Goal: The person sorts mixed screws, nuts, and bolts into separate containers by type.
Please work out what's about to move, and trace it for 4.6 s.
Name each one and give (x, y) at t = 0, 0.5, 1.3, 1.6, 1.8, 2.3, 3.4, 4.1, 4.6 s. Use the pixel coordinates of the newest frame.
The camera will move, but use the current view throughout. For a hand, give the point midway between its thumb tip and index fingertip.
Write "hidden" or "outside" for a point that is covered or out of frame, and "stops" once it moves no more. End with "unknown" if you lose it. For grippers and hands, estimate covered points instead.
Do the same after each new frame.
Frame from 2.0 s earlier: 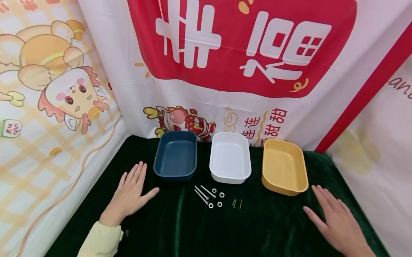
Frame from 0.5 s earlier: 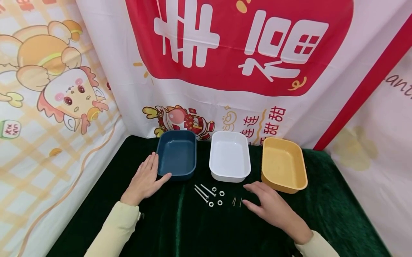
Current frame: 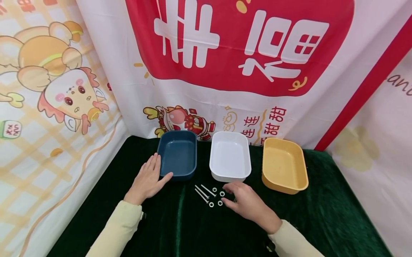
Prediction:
long silver bolt: (209, 191) (209, 191) (208, 191) (208, 191) (208, 190) (209, 191) (210, 186) (204, 175) (194, 164)
right hand: (220, 194) (214, 194) (210, 196) (209, 196) (210, 196) (210, 197) (215, 191) (209, 179) (199, 168)

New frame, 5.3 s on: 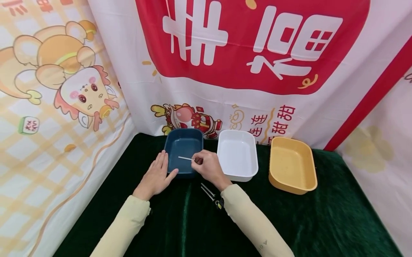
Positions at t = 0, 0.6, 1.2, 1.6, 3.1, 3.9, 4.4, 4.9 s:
long silver bolt: (187, 158) (186, 156) (189, 169) stops
right hand: (189, 161) (186, 157) (185, 157) (189, 161) (212, 186) (210, 192) stops

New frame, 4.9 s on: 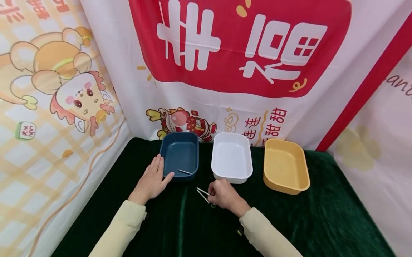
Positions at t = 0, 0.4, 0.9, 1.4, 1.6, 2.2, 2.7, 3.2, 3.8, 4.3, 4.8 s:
long silver bolt: (204, 191) (204, 191) (204, 190) (205, 185) (205, 180) (199, 170) (190, 164) (183, 160) (185, 166) stops
right hand: (206, 196) (207, 195) (207, 194) (208, 189) (207, 185) (201, 174) (192, 168) (185, 163) (183, 159) (188, 162) (196, 173)

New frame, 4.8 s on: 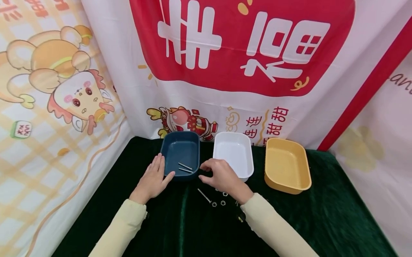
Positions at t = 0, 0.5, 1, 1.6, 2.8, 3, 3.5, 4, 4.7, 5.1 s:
long silver bolt: (204, 196) (204, 196) (204, 196) (204, 195) (204, 196) (204, 194) (204, 188) (203, 178) (194, 166) (189, 162)
right hand: (196, 173) (203, 185) (204, 196) (204, 201) (206, 199) (206, 198) (206, 191) (203, 182) (195, 169) (190, 165)

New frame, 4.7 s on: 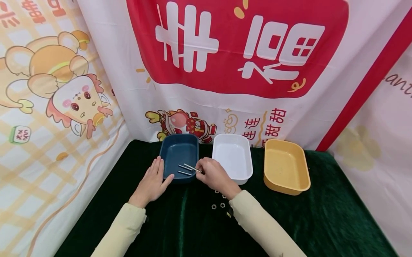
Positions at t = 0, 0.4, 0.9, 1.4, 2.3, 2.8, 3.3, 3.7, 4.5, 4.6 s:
long silver bolt: (192, 168) (188, 164) stops
right hand: (195, 171) (189, 167) (186, 166) (184, 163) (201, 164) (223, 173) (242, 194) (245, 201) (240, 206) (239, 206)

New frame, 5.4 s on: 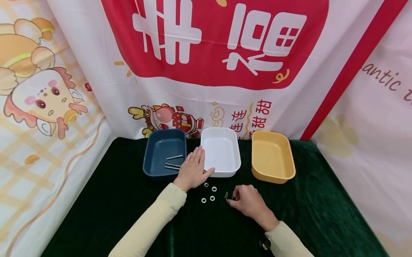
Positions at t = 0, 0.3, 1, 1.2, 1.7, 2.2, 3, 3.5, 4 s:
small thin screw: (232, 196) (231, 194) (230, 194) (231, 194) (232, 190) (231, 184) (230, 170) (226, 158) (221, 155)
right hand: (227, 199) (229, 199) (231, 198) (231, 198) (232, 195) (232, 189) (230, 173) (226, 162) (221, 158)

